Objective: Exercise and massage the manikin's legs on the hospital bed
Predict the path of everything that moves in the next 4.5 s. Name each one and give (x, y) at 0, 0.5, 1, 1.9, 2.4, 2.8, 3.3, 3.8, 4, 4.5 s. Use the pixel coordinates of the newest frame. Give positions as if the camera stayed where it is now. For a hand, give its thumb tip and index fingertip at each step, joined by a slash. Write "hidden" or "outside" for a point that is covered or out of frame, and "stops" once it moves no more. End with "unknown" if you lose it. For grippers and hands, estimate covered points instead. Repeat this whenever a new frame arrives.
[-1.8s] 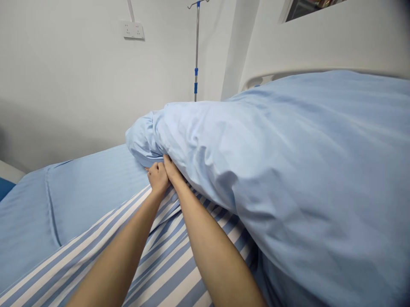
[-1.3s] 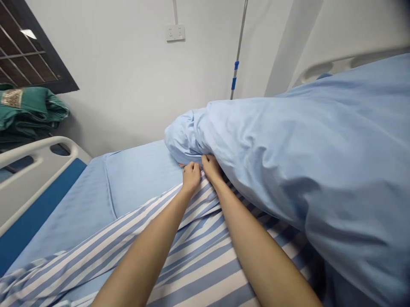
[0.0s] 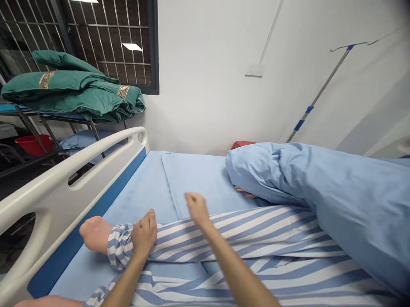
manikin leg in striped pajamas: (195, 239) (198, 237) (198, 238) (196, 236) (196, 237) (199, 233) (197, 236) (197, 236) (201, 237) (207, 234)
left hand: (153, 214)/(154, 214) (151, 214)/(154, 215) (156, 205)/(159, 215) (160, 209)/(162, 219) (164, 209)/(165, 219) (171, 202)/(172, 211) (172, 205)/(174, 214) (178, 206)/(177, 218) (180, 207)/(178, 219) (195, 198)/(196, 208)
right hand: (189, 194)/(193, 206) (156, 209)/(156, 224) (161, 205)/(162, 218) (164, 208)/(166, 222) (170, 208)/(173, 222) (179, 201)/(178, 216) (177, 202)/(177, 216) (189, 204)/(191, 219) (192, 203)/(193, 218) (203, 198)/(203, 211)

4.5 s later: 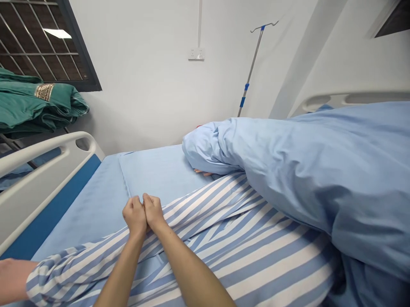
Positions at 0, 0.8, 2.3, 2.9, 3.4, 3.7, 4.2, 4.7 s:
manikin leg in striped pajamas: (151, 229) (143, 231) (151, 231) (158, 228) (159, 229) (157, 228) (157, 227) (164, 224)
left hand: (137, 197)/(139, 206) (143, 201)/(144, 212) (161, 195)/(163, 204) (168, 191)/(167, 200) (176, 189)/(178, 197) (176, 190)/(179, 199) (179, 190)/(180, 200) (189, 179)/(191, 186)
right hand: (144, 194)/(145, 207) (149, 194)/(154, 207) (166, 185)/(170, 197) (177, 180)/(178, 193) (181, 177)/(182, 189) (181, 178)/(184, 189) (186, 180)/(191, 192) (193, 172)/(194, 183)

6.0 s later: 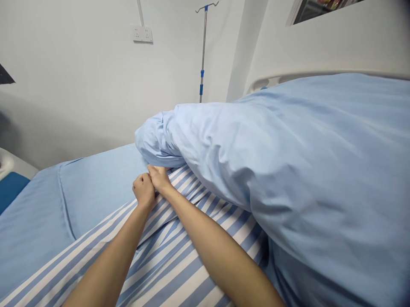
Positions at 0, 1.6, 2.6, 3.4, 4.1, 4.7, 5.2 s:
manikin leg in striped pajamas: (93, 246) (94, 252) (78, 262) (51, 284) (32, 302) stops
manikin leg in striped pajamas: (154, 290) (154, 290) (154, 290) (154, 290) (143, 288) (141, 284) (130, 280)
left hand: (146, 173)/(150, 180) (167, 164)/(172, 166) outside outside unknown
right hand: (148, 165)/(149, 177) (171, 156)/(172, 165) (165, 160)/(171, 167) (106, 220)/(117, 230) outside outside outside

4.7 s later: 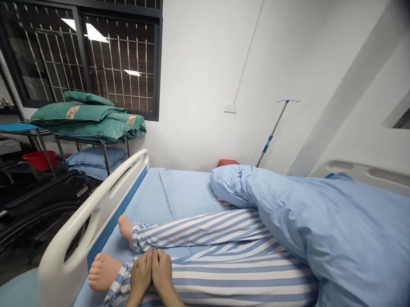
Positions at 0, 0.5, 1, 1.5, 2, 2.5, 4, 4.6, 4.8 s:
manikin leg in striped pajamas: (189, 277) (186, 270) (187, 275) (192, 280) (191, 281) (194, 279) (197, 276) (199, 277) (198, 279)
left hand: (150, 260)/(154, 256) (130, 247)/(133, 247) (153, 245)/(156, 248) (157, 248)/(159, 251) (165, 253)/(167, 256) (173, 250)/(175, 253) (197, 250)/(199, 257) (210, 248)/(211, 259) (211, 253)/(212, 264)
right hand: (155, 248)/(152, 262) (152, 252)/(147, 261) (161, 243)/(153, 254) (165, 249)/(159, 260) (173, 244)/(167, 257) (180, 243)/(174, 256) (204, 244)/(201, 258) (214, 246)/(210, 259) (218, 247)/(213, 260)

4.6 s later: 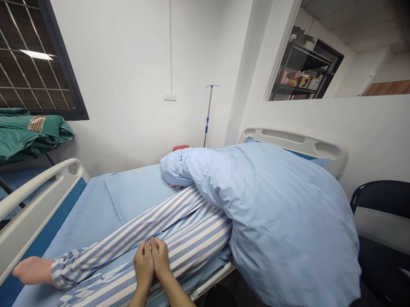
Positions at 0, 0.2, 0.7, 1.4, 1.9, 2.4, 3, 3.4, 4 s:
manikin leg in striped pajamas: (141, 275) (140, 278) (141, 276) (149, 273) (153, 269) (156, 265) (160, 265) stops
left hand: (148, 243)/(151, 251) (151, 246)/(153, 256) (159, 237)/(163, 245) (173, 231)/(177, 239) (182, 228)/(185, 236) (187, 220)/(190, 230) (194, 217)/(197, 226) (199, 218)/(201, 227) (205, 217)/(209, 222)
right hand: (153, 238)/(150, 252) (155, 238)/(152, 251) (164, 233)/(160, 246) (177, 227)/(175, 240) (188, 225)/(186, 237) (194, 222)/(195, 233) (200, 219)/(198, 228) (204, 215)/(203, 224) (210, 207)/(211, 216)

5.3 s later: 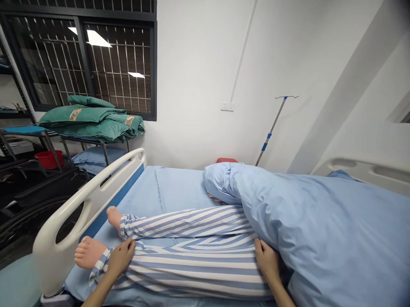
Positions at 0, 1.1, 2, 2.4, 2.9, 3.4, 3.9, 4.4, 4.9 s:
manikin leg in striped pajamas: (176, 267) (167, 262) (164, 262) (166, 262) (168, 262) (169, 261) (171, 258) (171, 263) (172, 261)
right hand: (256, 238)/(257, 250) (131, 240)/(128, 253) (135, 234)/(131, 247) (141, 234)/(136, 245) (145, 237)/(140, 248) (151, 233)/(146, 245) (159, 233)/(156, 245) (160, 238)/(158, 251) (171, 237)/(170, 251)

